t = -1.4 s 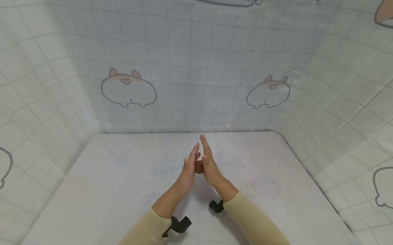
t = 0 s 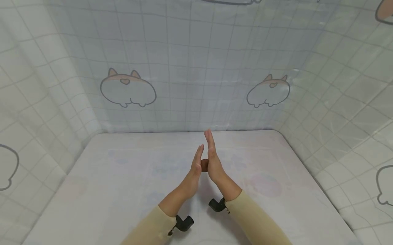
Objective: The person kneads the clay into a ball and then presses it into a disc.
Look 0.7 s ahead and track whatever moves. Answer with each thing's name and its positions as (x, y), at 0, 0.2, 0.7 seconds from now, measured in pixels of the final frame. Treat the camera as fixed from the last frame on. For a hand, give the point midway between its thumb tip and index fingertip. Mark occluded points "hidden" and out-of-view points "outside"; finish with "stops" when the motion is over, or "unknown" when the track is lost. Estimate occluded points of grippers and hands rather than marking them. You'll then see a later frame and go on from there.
brown clay ball: (204, 165) (203, 164) (196, 158)
left hand: (194, 154) (191, 150) (183, 134)
right hand: (205, 139) (202, 141) (196, 147)

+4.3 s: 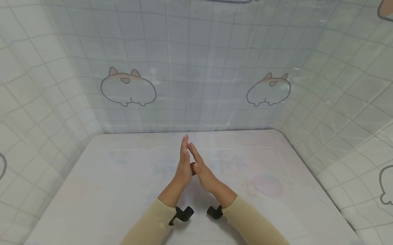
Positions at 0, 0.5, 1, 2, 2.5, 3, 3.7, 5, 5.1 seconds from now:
brown clay ball: (193, 169) (195, 170) (201, 170) (197, 168) (197, 170) (202, 168) (200, 168) (198, 172) (199, 172)
left hand: (180, 143) (183, 146) (192, 151) (185, 145) (183, 145) unknown
right hand: (188, 154) (192, 153) (198, 144) (194, 153) (197, 154) (203, 142) (197, 146) stops

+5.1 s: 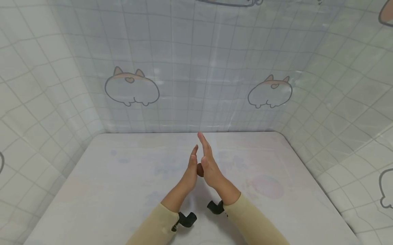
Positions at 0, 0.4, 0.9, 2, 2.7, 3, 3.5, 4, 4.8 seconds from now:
left hand: (189, 149) (191, 150) (181, 143) (193, 146) (186, 142) (186, 142) (191, 145) (192, 146) (183, 138)

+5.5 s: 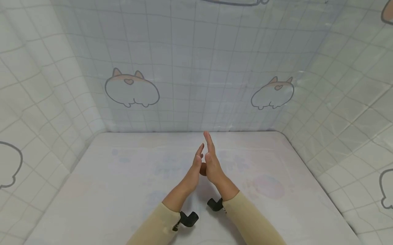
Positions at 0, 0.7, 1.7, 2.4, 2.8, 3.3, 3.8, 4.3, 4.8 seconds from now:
left hand: (195, 149) (186, 146) (196, 151) (189, 146) (185, 143) (182, 141) (189, 147) (192, 149) (187, 147)
right hand: (202, 143) (196, 151) (205, 142) (201, 143) (194, 152) (194, 157) (196, 149) (200, 142) (196, 146)

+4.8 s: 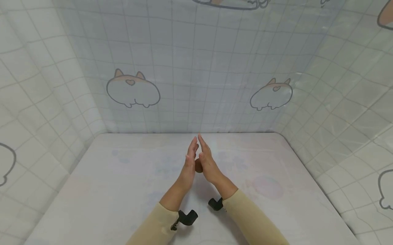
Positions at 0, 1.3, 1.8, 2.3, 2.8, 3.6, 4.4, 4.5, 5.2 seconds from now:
left hand: (186, 145) (190, 147) (194, 148) (187, 145) (182, 142) (192, 151) (191, 149) (189, 148) (183, 143)
right hand: (195, 144) (197, 145) (201, 138) (194, 148) (192, 153) (199, 145) (199, 147) (199, 148) (195, 157)

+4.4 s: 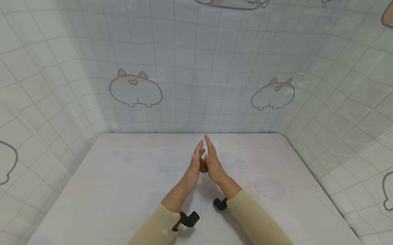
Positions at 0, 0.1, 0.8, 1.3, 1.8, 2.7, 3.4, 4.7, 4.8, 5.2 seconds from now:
left hand: (192, 147) (191, 145) (185, 141) (192, 146) (192, 145) (181, 138) (194, 148) (186, 140) (184, 140) (188, 144)
right hand: (201, 146) (201, 147) (196, 154) (200, 145) (202, 142) (195, 156) (207, 142) (201, 153) (201, 154) (205, 151)

